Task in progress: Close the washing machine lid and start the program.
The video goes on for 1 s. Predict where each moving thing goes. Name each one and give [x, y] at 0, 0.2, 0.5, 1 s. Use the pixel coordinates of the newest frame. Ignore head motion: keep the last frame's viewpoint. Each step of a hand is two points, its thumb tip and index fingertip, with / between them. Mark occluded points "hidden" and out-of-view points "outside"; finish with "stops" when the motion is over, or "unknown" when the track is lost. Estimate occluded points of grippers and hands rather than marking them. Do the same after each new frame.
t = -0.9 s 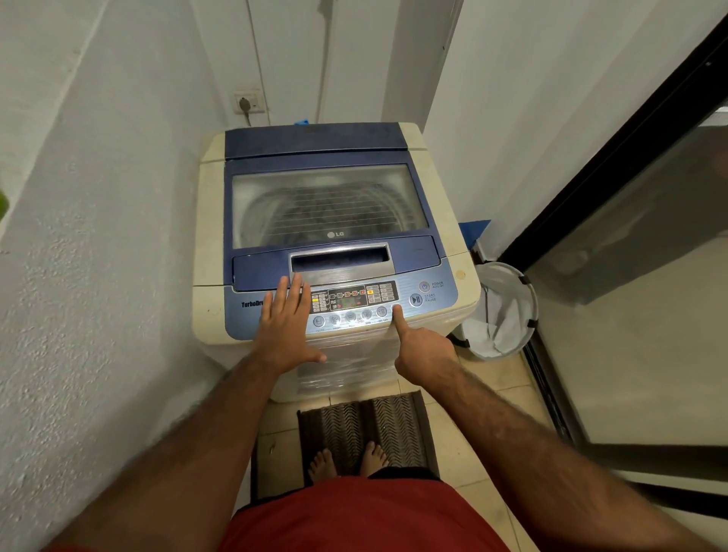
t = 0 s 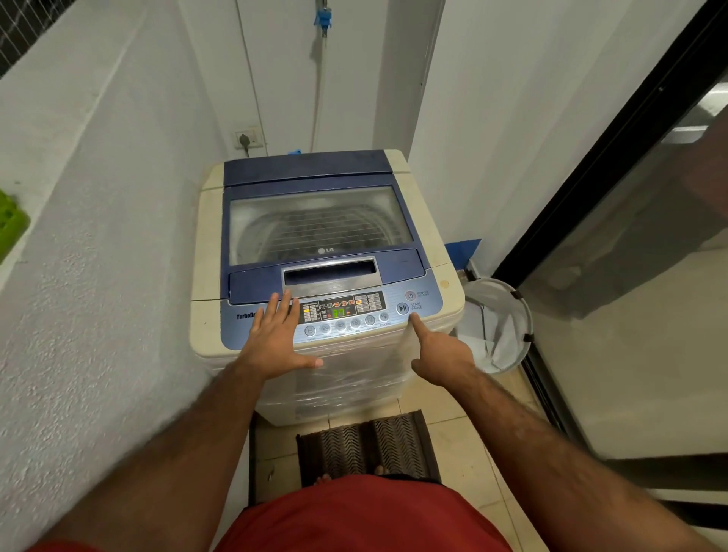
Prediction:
right hand: [419, 359]/[415, 308] [422, 356]/[410, 306] [419, 347]/[403, 299] [410, 345]/[401, 301]

